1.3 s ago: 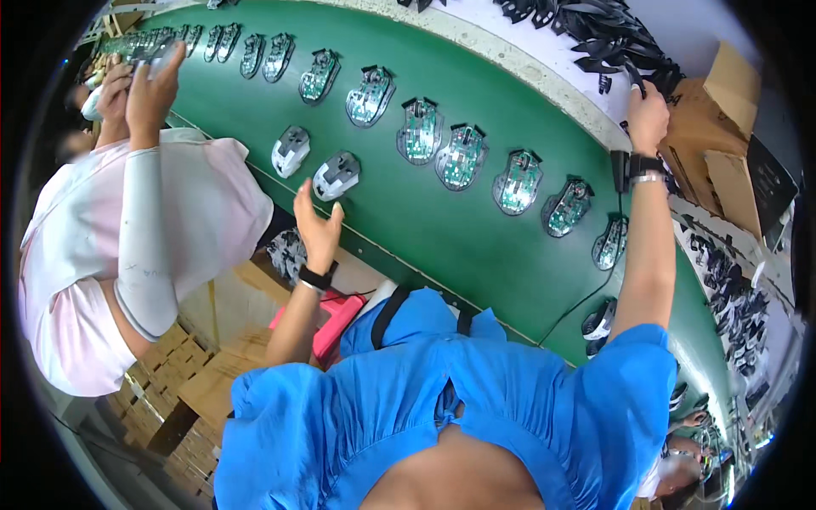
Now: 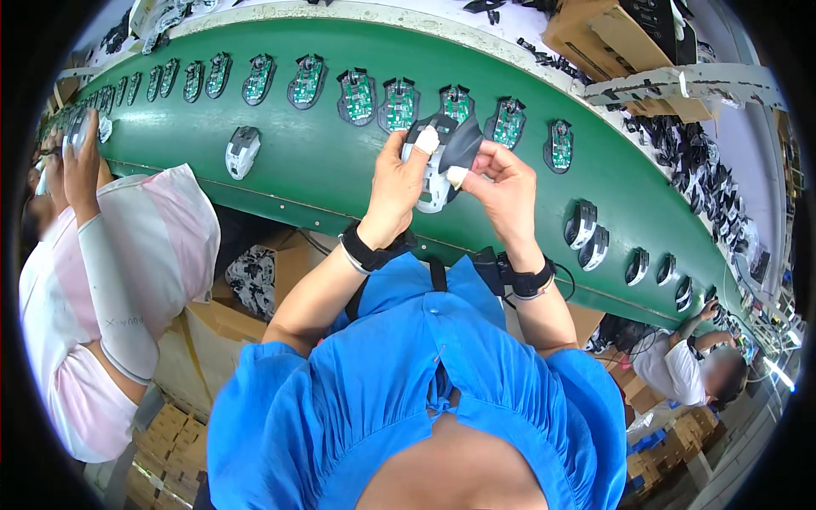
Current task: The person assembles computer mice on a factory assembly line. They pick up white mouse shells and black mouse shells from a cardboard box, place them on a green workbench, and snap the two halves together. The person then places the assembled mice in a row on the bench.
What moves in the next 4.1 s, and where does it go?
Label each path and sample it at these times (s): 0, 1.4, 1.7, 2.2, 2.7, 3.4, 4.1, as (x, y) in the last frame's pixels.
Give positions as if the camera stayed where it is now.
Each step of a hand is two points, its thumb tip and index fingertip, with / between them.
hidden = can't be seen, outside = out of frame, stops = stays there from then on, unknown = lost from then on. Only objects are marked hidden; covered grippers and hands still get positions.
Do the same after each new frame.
white and black mouse shell: (431, 166) (423, 206) (428, 163) (551, 193) (571, 208) stops
white and black mouse shell: (242, 152) (242, 152) (242, 152) (242, 152) (248, 169) (390, 118) (419, 146)
black mouse side panel: (462, 144) (446, 232) (448, 178) hidden hidden hidden hidden
black mouse side panel: hidden hidden hidden hidden outside (430, 104) (449, 151)
left hand: (429, 134)/(428, 135) (432, 267)/(422, 191) (440, 209)/(423, 166) (422, 188)/(418, 147) (253, 181)/(230, 161) (365, 82)/(397, 86) (404, 109)/(422, 108)
right hand: (453, 173)/(462, 153) (438, 251)/(424, 163) (437, 186)/(443, 137) (539, 191)/(583, 180) (469, 5)/outside (441, 113)/(448, 97) (454, 170)/(463, 148)

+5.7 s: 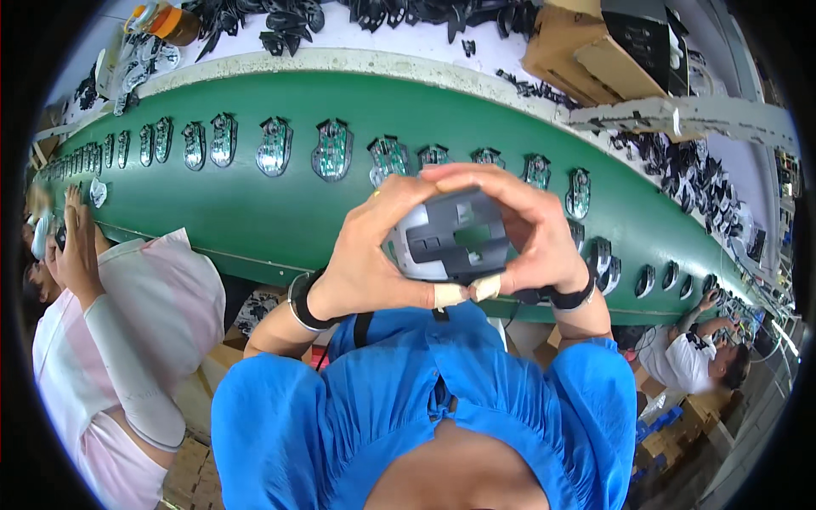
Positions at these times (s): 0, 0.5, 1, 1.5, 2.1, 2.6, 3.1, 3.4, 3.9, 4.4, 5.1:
white and black mouse shell: (449, 236) (437, 146) (420, 79) (492, 112) (532, 281) (576, 262) (593, 273) stops
black mouse side panel: (464, 274) (440, 183) (443, 82) (510, 113) (543, 278) hidden hidden hidden hidden hidden hidden
white mouse shell with black trim: hidden hidden hidden hidden hidden hidden hidden hidden (664, 112) (664, 112) (659, 93)
left hand: (459, 289)/(457, 190) (444, 160)/(439, 132) (420, 103)/(397, 76) (434, 109)/(421, 84) unknown
right hand: (470, 299)/(443, 189) (458, 159)/(446, 107) (406, 117)/(447, 66) (480, 139)/(518, 108) (527, 301)/(554, 278) (562, 270)/(591, 264) (576, 291)/(604, 283) (622, 290)/(643, 280) (685, 212)/(687, 206) (675, 192)/(686, 182) (684, 130)/(685, 128)

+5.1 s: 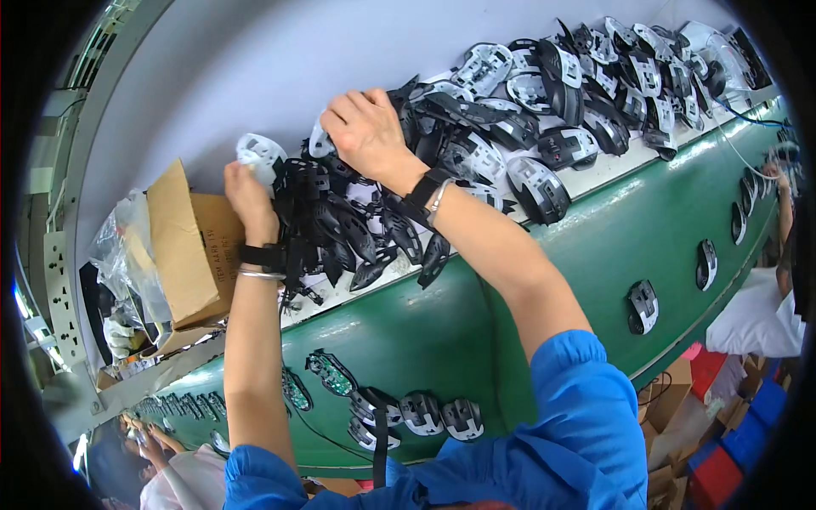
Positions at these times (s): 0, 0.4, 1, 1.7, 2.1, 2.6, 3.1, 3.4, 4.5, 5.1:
white mouse shell with black trim: (260, 158) (300, 199) (295, 180) (357, 455) (254, 505) outside (276, 500) (239, 466) (169, 369) (161, 376)
white mouse shell with black trim: (323, 136) (304, 137) (301, 138) (353, 420) (222, 476) outside (261, 477) (252, 439) (210, 407) (211, 443)
left hand: (240, 164)/(249, 161) (294, 162)/(288, 140) (275, 156)/(265, 140) (327, 437)/(322, 421) (226, 494)/(223, 484) outside (270, 499)/(258, 489) (230, 464)/(230, 455) (160, 368)/(159, 369) (224, 452)/(193, 426)
right hand: (338, 127)/(334, 126) (320, 138)/(321, 135) (405, 164)/(390, 129) (391, 212)/(378, 203) (370, 286)/(345, 278) outside (267, 486)/(254, 467) (256, 449)/(250, 430) (211, 421)/(205, 398) (216, 449)/(194, 440)

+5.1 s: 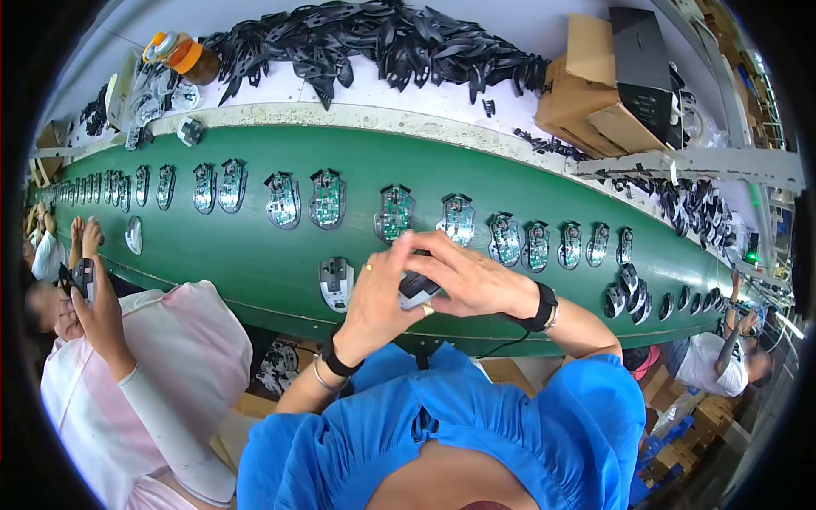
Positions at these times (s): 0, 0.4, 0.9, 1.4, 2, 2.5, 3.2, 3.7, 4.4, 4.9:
white mouse shell with black trim: (418, 283) (371, 271) (378, 252) (381, 265) (397, 322) (447, 347) (467, 356) (462, 346) (478, 355) (484, 383)
black mouse side panel: hidden hidden (467, 90) (458, 236) (449, 291) (473, 344) (496, 356) (491, 344) (507, 353) (502, 393)
left hand: (425, 306)/(402, 234) (367, 262)/(370, 243) (373, 247)/(373, 229) (383, 265)/(370, 243) (376, 313)/(394, 293) (424, 343)/(444, 315) (452, 351)/(475, 323) (450, 341)/(462, 321) (476, 363)/(472, 329) (497, 423)/(479, 370)
right hand: (436, 297)/(402, 264) (479, 86)/(491, 85) (469, 88)/(482, 84) (467, 230)/(461, 223) (466, 295)/(466, 286) (474, 370)/(478, 357) (498, 379)/(501, 369) (487, 371)/(494, 358) (497, 380)/(511, 354) (483, 413)/(493, 404)

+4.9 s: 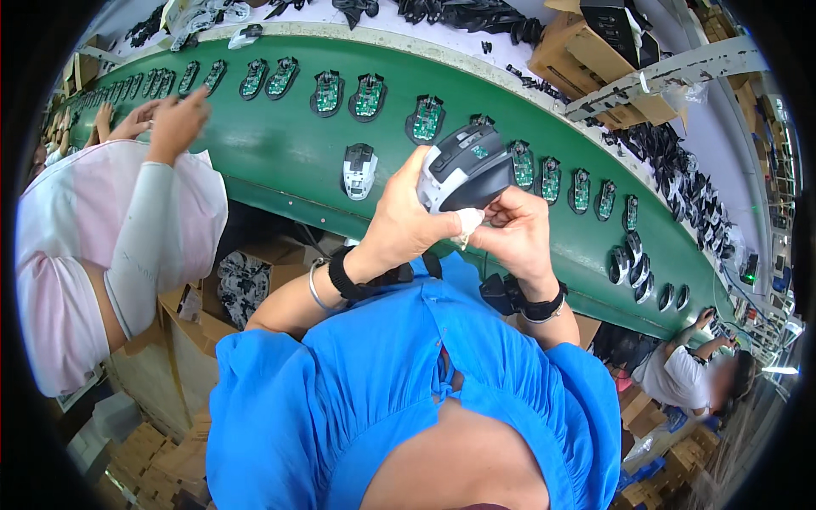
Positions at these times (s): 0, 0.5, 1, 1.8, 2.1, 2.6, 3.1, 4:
white mouse shell with black trim: (462, 167) (461, 228) (421, 149) (412, 103) (462, 148) (474, 199) (466, 179) (400, 123)
black mouse side panel: (482, 189) (472, 251) (429, 181) (449, 66) (475, 96) (497, 143) (465, 114) (415, 126)
left hand: (476, 219)/(457, 155) (462, 277)/(454, 203) (392, 150)/(434, 156) (409, 128)/(418, 89) (454, 176)/(474, 118) (459, 222)/(484, 159) (462, 212)/(471, 148) (365, 107)/(396, 105)
right hand: (460, 230)/(473, 216) (465, 279)/(462, 184) (426, 202)/(424, 151) (469, 52)/(457, 54) (501, 95)/(494, 88) (513, 134)/(504, 114) (483, 132)/(483, 122) (416, 138)/(432, 111)

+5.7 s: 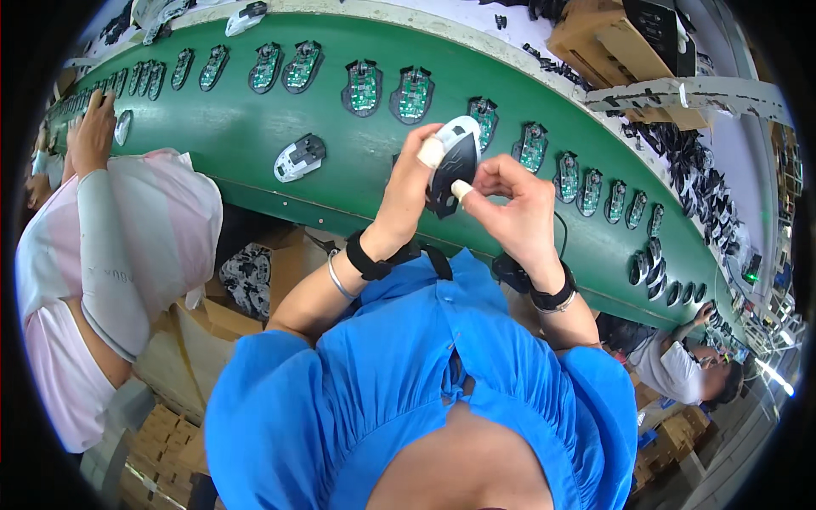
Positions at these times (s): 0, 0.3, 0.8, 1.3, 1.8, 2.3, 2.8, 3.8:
white mouse shell with black trim: (455, 156) (443, 154) (441, 158) (435, 195) (447, 183) (449, 232) (593, 229) hidden
black mouse side panel: (454, 175) (455, 171) (452, 177) (445, 224) (443, 200) (445, 245) hidden hidden
left hand: (436, 146)/(447, 128) (404, 129)/(439, 127) (453, 175)/(440, 134) (441, 224)/(431, 159) (444, 233)/(432, 178) (437, 258)/(438, 219) (424, 193)/(394, 160) (402, 194)/(386, 153)
right hand: (465, 189)/(479, 179) (463, 178)/(478, 174) (462, 200)/(470, 182) (463, 219)/(450, 153) (476, 185)/(458, 154) (456, 246)/(456, 214) (581, 216)/(603, 226) (474, 2)/outside

